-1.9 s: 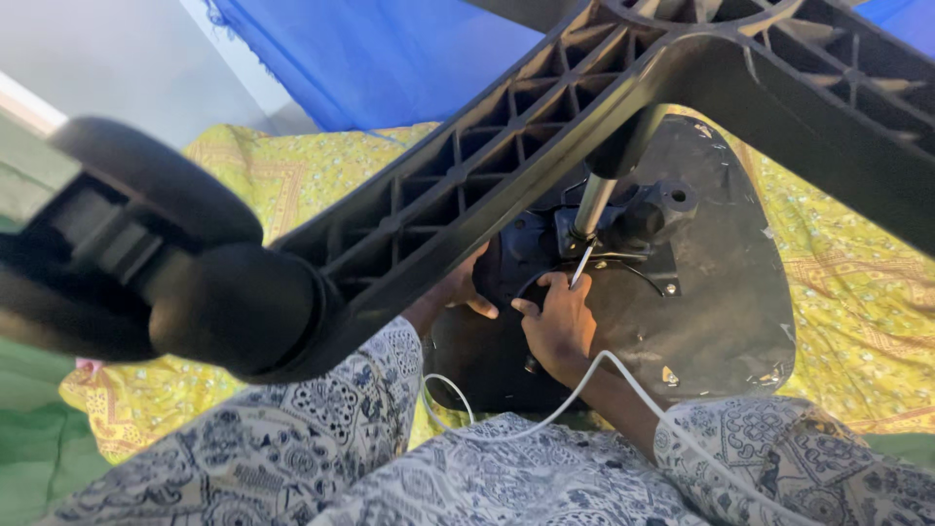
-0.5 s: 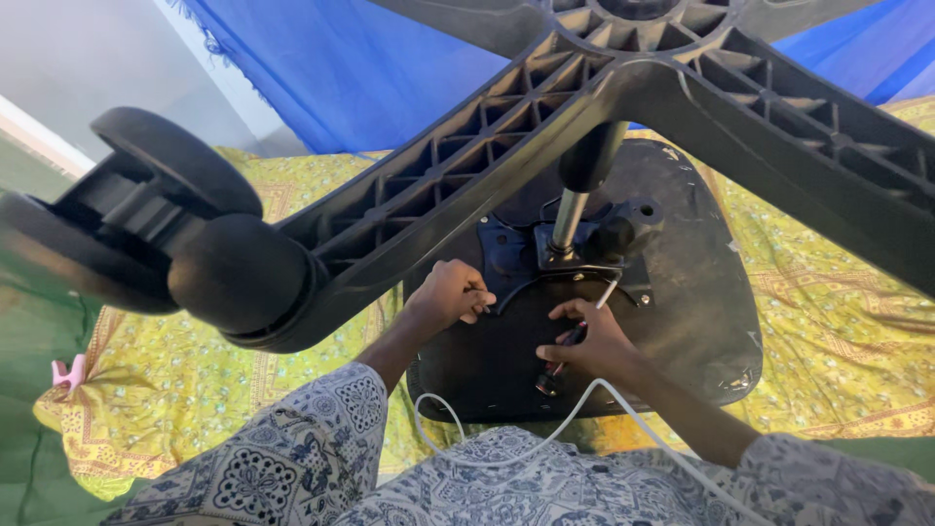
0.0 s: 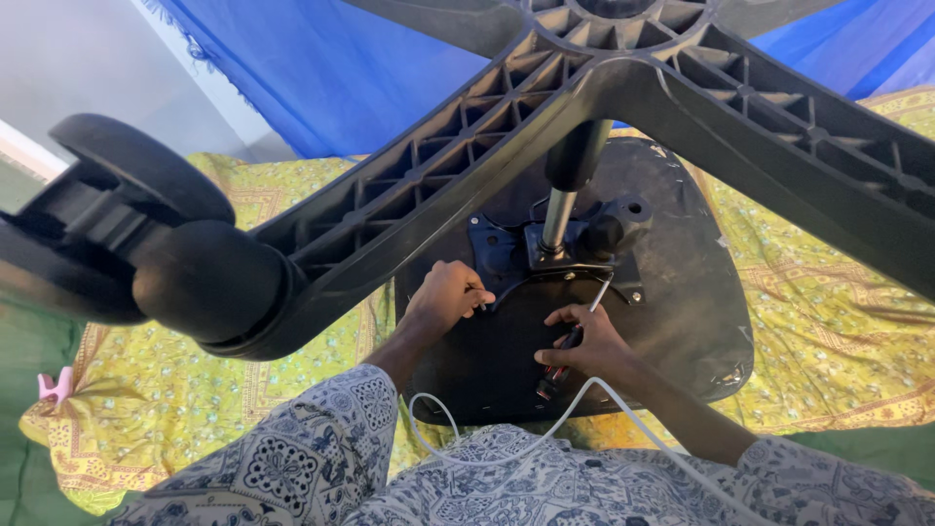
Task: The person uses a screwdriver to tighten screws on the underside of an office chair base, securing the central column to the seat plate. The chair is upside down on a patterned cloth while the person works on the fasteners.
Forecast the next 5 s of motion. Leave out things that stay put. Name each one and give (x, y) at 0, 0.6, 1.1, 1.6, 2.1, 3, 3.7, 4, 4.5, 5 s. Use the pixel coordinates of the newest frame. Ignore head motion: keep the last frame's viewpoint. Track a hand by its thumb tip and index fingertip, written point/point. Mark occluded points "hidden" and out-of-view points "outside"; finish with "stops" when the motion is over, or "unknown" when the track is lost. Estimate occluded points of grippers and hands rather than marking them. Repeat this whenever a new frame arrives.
screwdriver with dark red T-handle: (570, 342) (565, 336) (567, 333) (537, 280) (519, 267) (501, 259) (500, 258) (495, 255) (508, 254) (497, 245)
left hand: (496, 299)/(481, 300) (489, 310)/(488, 299) (487, 305)/(485, 295) (483, 302)/(480, 295) (486, 311)/(480, 300) (496, 299)/(486, 277) (495, 295)/(500, 276) (498, 288)/(498, 271) (510, 288)/(500, 261) (498, 283)/(487, 262)
right hand: (538, 357)/(551, 326) (547, 377)/(552, 320) (537, 362)/(562, 337) (551, 300)/(544, 286) (517, 279)/(522, 243) (487, 276)/(515, 249) (487, 271)/(485, 239) (486, 272)/(475, 229) (505, 270)/(503, 237) (491, 257)/(496, 225)

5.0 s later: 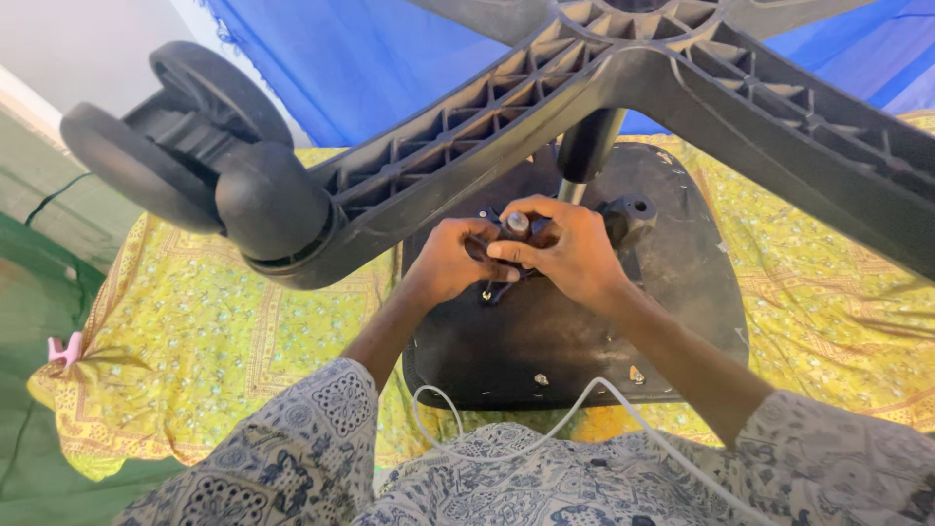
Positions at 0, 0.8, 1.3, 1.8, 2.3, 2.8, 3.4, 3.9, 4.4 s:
left hand: (508, 278)/(498, 256) (498, 280)/(510, 261) (493, 279)/(505, 261) (500, 284)/(511, 257) (505, 291)/(506, 268) stops
right hand: (504, 251)/(510, 219) (516, 257)/(491, 225) (518, 263)/(490, 223) (509, 258)/(493, 218) (499, 273)/(511, 235) (505, 278)/(514, 244) (502, 271)/(492, 232) (500, 278)/(489, 228) (504, 272)/(496, 239)

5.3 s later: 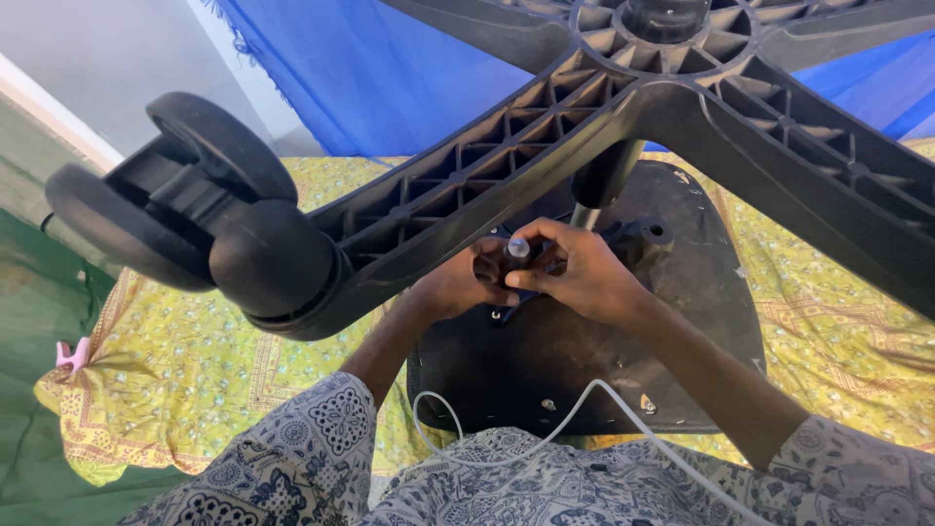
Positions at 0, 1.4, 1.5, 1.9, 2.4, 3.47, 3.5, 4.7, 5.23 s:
right hand: (514, 280)/(514, 248) (508, 279)/(510, 248) (507, 283)/(516, 249) (508, 285)/(513, 249) (505, 288)/(501, 249) (509, 285)/(493, 245) (508, 280)/(491, 240) (512, 278)/(515, 247) (514, 283)/(511, 244)

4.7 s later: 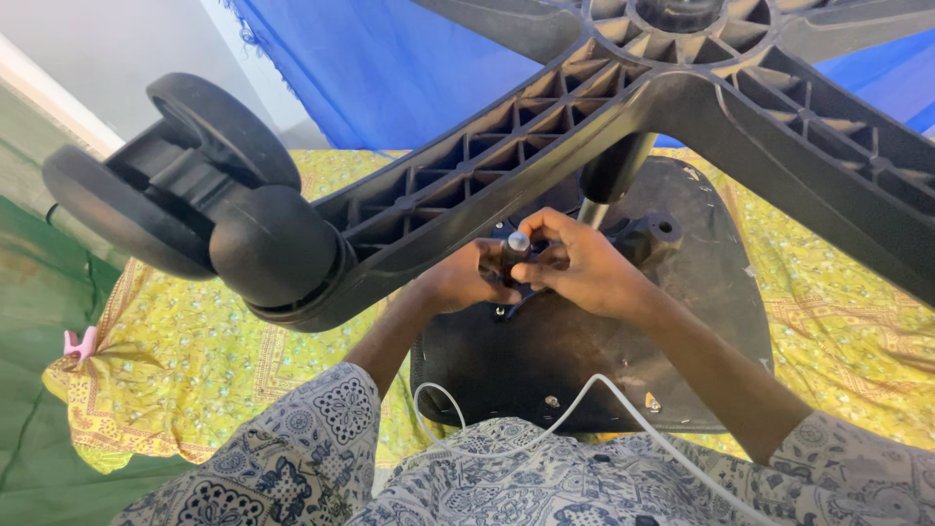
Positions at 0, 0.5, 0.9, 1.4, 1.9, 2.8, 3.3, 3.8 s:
right hand: (517, 274)/(520, 242) (519, 278)/(516, 240) (520, 278)/(503, 248) (517, 276)/(504, 252) (523, 275)/(500, 232) (516, 277)/(514, 240) (508, 284)/(514, 242) (512, 271)/(518, 235)

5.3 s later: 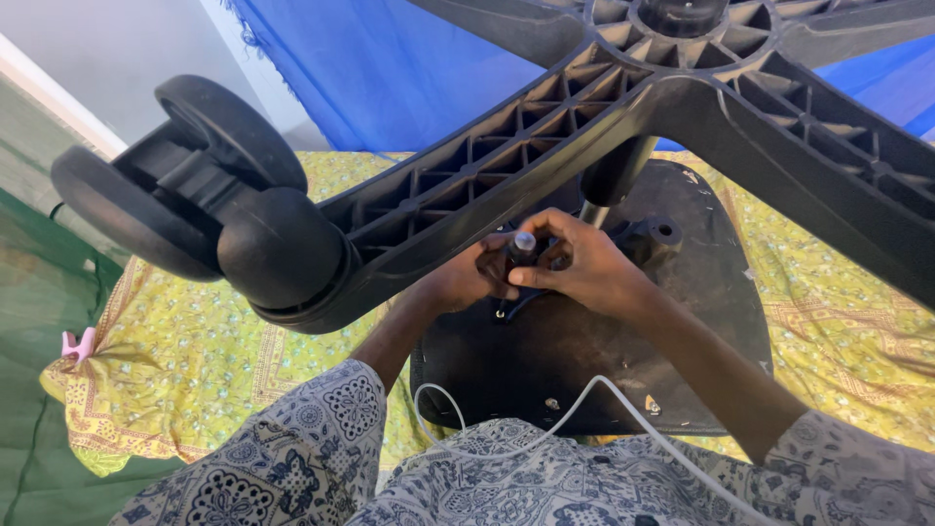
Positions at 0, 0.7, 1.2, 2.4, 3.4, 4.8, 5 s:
left hand: (517, 299)/(525, 245) (514, 295)/(513, 248) (515, 293)/(517, 256) (514, 303)/(522, 260) (508, 312)/(511, 281) (513, 302)/(513, 267) (508, 308)/(522, 285)
right hand: (518, 278)/(525, 243) (518, 279)/(498, 240) (522, 267)/(509, 230) (516, 279)/(516, 243) (517, 284)/(517, 251) (520, 282)/(508, 237) (525, 279)/(499, 241)

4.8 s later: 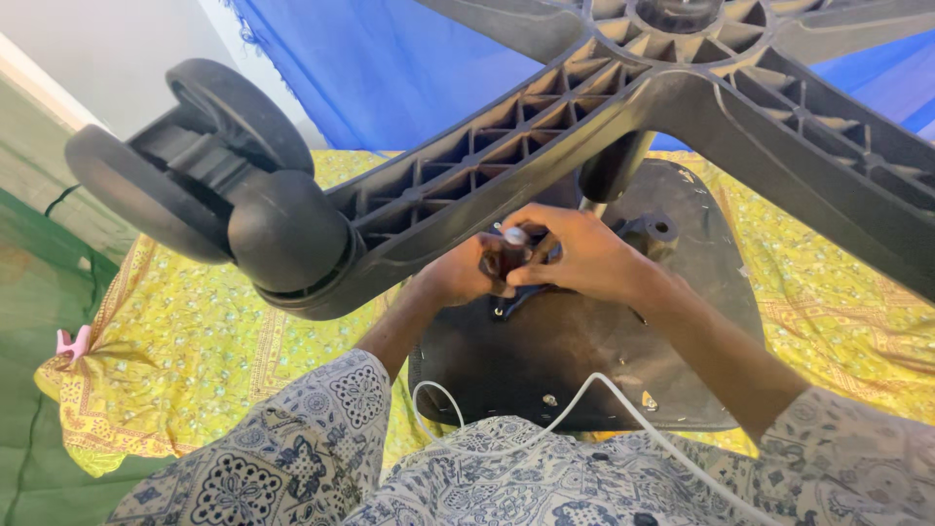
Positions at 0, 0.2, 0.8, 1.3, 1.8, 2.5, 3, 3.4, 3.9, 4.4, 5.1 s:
left hand: (512, 299)/(512, 264) (507, 305)/(521, 282) (509, 299)/(517, 271) (509, 297)/(518, 259) (509, 307)/(516, 278) (513, 306)/(516, 275) (516, 307)/(517, 274) (506, 307)/(512, 278) (511, 302)/(518, 264) (514, 305)/(503, 272) (510, 302)/(513, 275)
right hand: (519, 279)/(507, 234) (524, 276)/(498, 237) (522, 282)/(505, 251) (519, 279)/(497, 238) (513, 290)/(523, 251) (523, 289)/(507, 257) (512, 287)/(535, 257) (526, 280)/(505, 255) (514, 278)/(531, 246) (518, 275)/(515, 242) (524, 276)/(502, 248)

